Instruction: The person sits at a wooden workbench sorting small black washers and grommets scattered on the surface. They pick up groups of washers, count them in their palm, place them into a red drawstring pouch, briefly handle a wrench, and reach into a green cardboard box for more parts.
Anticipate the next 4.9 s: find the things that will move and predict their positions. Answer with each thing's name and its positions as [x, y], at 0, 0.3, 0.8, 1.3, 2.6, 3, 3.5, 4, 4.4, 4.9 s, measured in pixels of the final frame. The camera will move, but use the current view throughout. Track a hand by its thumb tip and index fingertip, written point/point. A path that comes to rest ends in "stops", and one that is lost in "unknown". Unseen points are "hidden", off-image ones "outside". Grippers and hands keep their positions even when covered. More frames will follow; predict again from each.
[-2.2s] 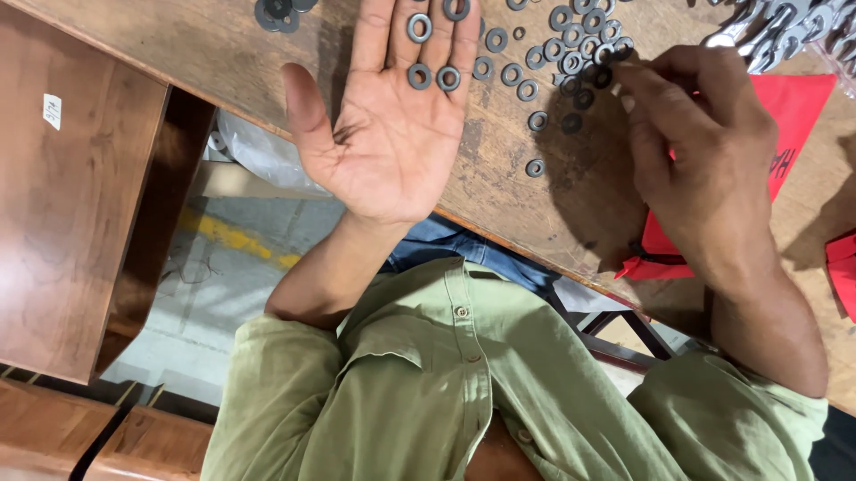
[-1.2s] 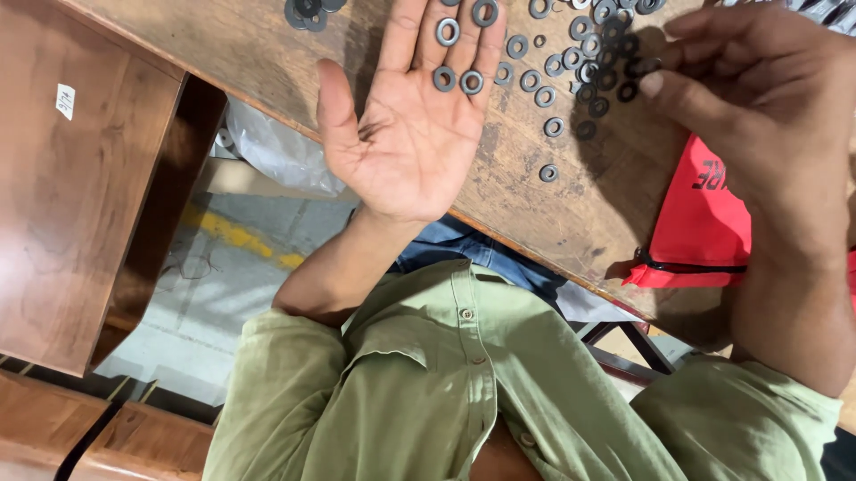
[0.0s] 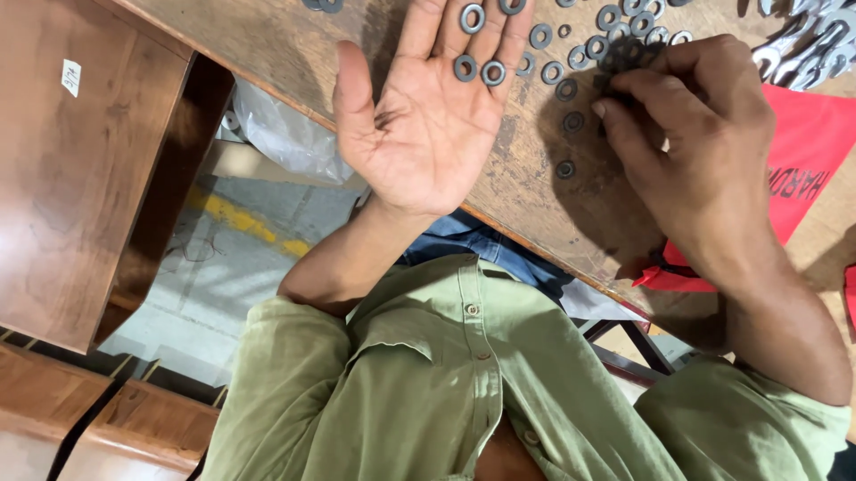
handful of metal washers: [483, 43] [497, 27] [481, 33] [514, 53] [514, 63] [523, 60] [526, 63] [519, 76] [517, 77] [531, 71]
left hand: [338, 49]/outside [364, 42]/outside [358, 44]/outside [377, 42]/outside [377, 54]/outside [399, 60]/outside [402, 54]/outside [388, 62]/outside [388, 64]/outside [416, 59]/outside
right hand: [610, 111]/[628, 91] [623, 107]/[633, 93] [541, 74]/[510, 44] [662, 148]/[643, 129] [597, 130]/[604, 102] [632, 119]/[624, 100] [555, 141]/[549, 126] [668, 145]/[663, 132] [600, 119]/[589, 85] [577, 133]/[578, 111]

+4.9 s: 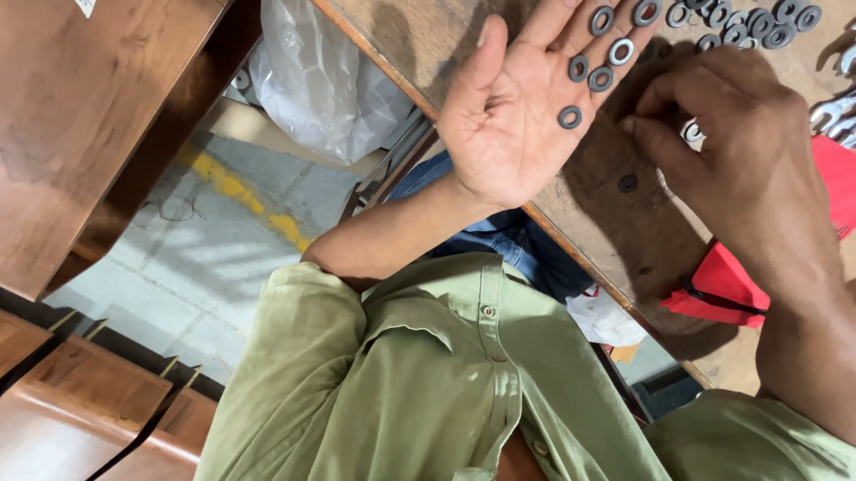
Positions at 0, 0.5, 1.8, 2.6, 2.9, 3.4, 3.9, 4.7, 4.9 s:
handful of metal washers: [602, 61] [567, 59] [611, 51] [618, 56] [612, 64] [615, 57] [631, 76] [690, 215] [702, 251]
left hand: [489, 29]/outside [478, 11]/outside outside outside outside outside outside [732, 185]/[741, 223] [784, 252]/[790, 276]
right hand: [639, 130]/[649, 107] [563, 102]/[538, 79] [641, 155]/[619, 60] [685, 116]/[696, 16] [672, 97]/outside [730, 166]/[826, 96] [802, 242]/[817, 159] [731, 219]/[727, 183] [725, 230]/[734, 200]

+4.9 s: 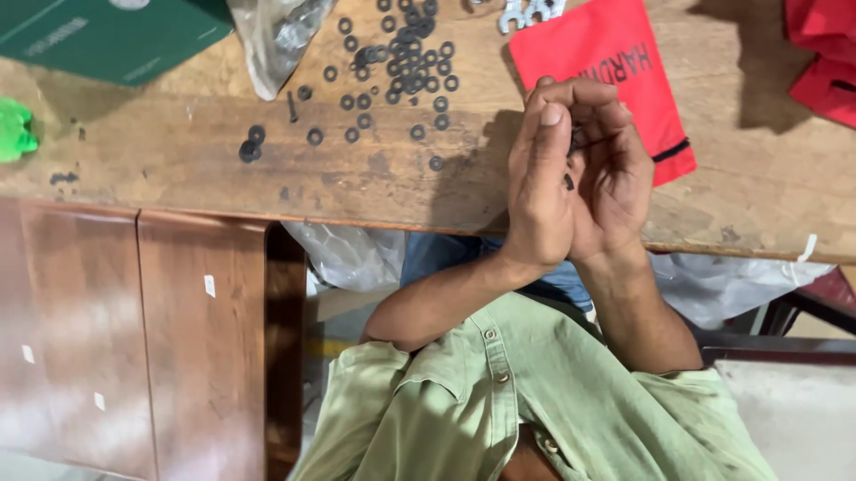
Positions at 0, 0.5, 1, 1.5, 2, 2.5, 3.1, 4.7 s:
handful of metal washers: [575, 150] [738, 150] [679, 200] [682, 111] [659, 116] hidden hidden hidden
red HARDWARE pouch: [605, 77] [605, 77] [648, 80] [729, 66] [722, 75] [727, 75] [678, 76] [346, 137]
left hand: [550, 116]/[600, 117] [669, 150]/[666, 99] [629, 146]/[642, 127] [665, 66]/[675, 50] [642, 82]/[652, 66] [637, 75]/[646, 58] [629, 106]/[632, 94] [390, 122]/[380, 125]
right hand: [625, 114]/[592, 97] [818, 131]/[779, 100] [750, 167]/[678, 154] [786, 71]/[734, 47] [764, 79]/[713, 58] [805, 73]/[692, 57] [736, 233]/[752, 195] [189, 4]/[161, 30]

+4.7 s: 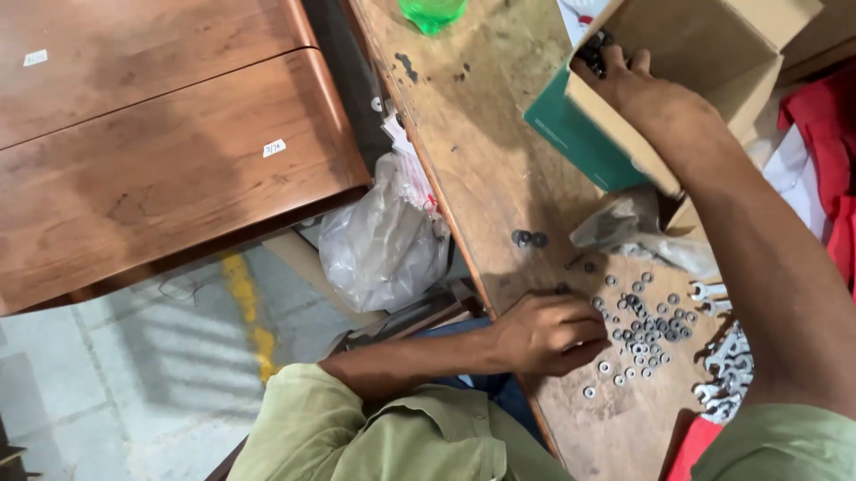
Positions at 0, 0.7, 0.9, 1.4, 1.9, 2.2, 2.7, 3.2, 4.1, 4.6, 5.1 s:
green cardboard box: [662, 94] [655, 76] [671, 69] [676, 49] [690, 45] [669, 69] [659, 64] [659, 64] hidden hidden hidden
handful of black nuts: hidden hidden hidden hidden hidden hidden [727, 47] [836, 85] [644, 343] stops
left hand: [601, 349]/[597, 341] [615, 348]/[610, 340] [616, 349]/[611, 341] [627, 350]/[626, 339] [632, 342]/[627, 335] [631, 336]/[627, 327] [634, 334]/[623, 322] [624, 305]/[623, 293] [644, 301]/[685, 336] [639, 299]/[676, 334] [634, 298]/[670, 335]
right hand: [603, 106]/[571, 67] [589, 97]/[588, 88] [610, 89]/[599, 74] [603, 82]/[603, 78] [624, 78]/[614, 67] [656, 39]/[653, 31] [738, 3]/[728, 9] outside/[827, 92] [695, 362]/[668, 341] [695, 349]/[671, 330] [714, 349]/[680, 337]

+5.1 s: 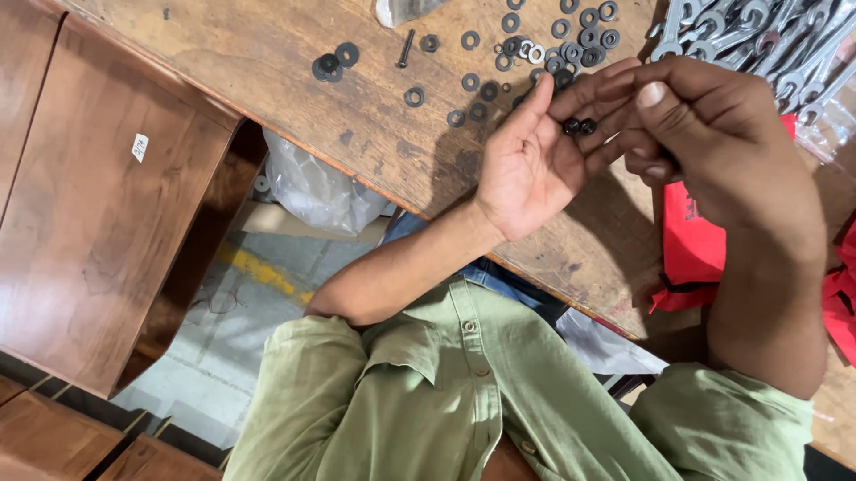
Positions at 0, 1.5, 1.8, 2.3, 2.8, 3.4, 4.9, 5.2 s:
left hand: [538, 75]/[613, 87] [535, 71]/[618, 77] [537, 67]/[619, 71] [536, 78]/[609, 82] [533, 74]/[604, 82] [529, 86]/[593, 93] [527, 88]/[594, 95] [530, 82]/[604, 87]
right hand: [653, 83]/[614, 90] [702, 57]/[658, 74] [665, 72]/[626, 54] [674, 77]/[646, 46] [664, 74]/[638, 48] [654, 89]/[626, 58] [640, 88]/[602, 58] [655, 72]/[614, 50]

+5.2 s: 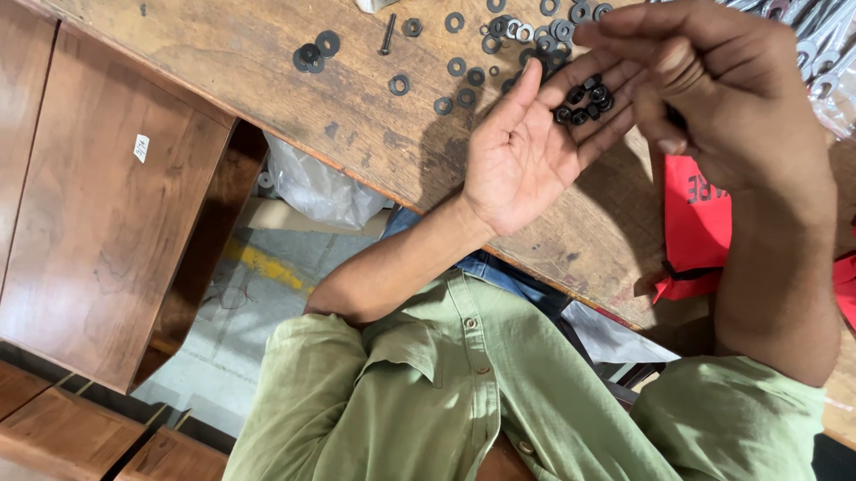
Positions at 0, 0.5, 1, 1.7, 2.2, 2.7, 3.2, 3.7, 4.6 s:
handful of black nuts: [584, 102] [587, 98] [584, 105] [579, 100] [600, 99] [618, 94] [637, 88] [659, 82] [643, 106]
left hand: [526, 62]/[612, 61] [525, 59]/[612, 54] [529, 68]/[605, 69] [531, 51]/[617, 43] [603, 61]/[650, 32] [610, 69]/[651, 70] [705, 95]/[698, 45] [679, 43]/[678, 57] [689, 69]/[707, 46]
right hand: [663, 45]/[616, 20] [708, 32]/[688, 26] [677, 46]/[660, 13] outside unknown

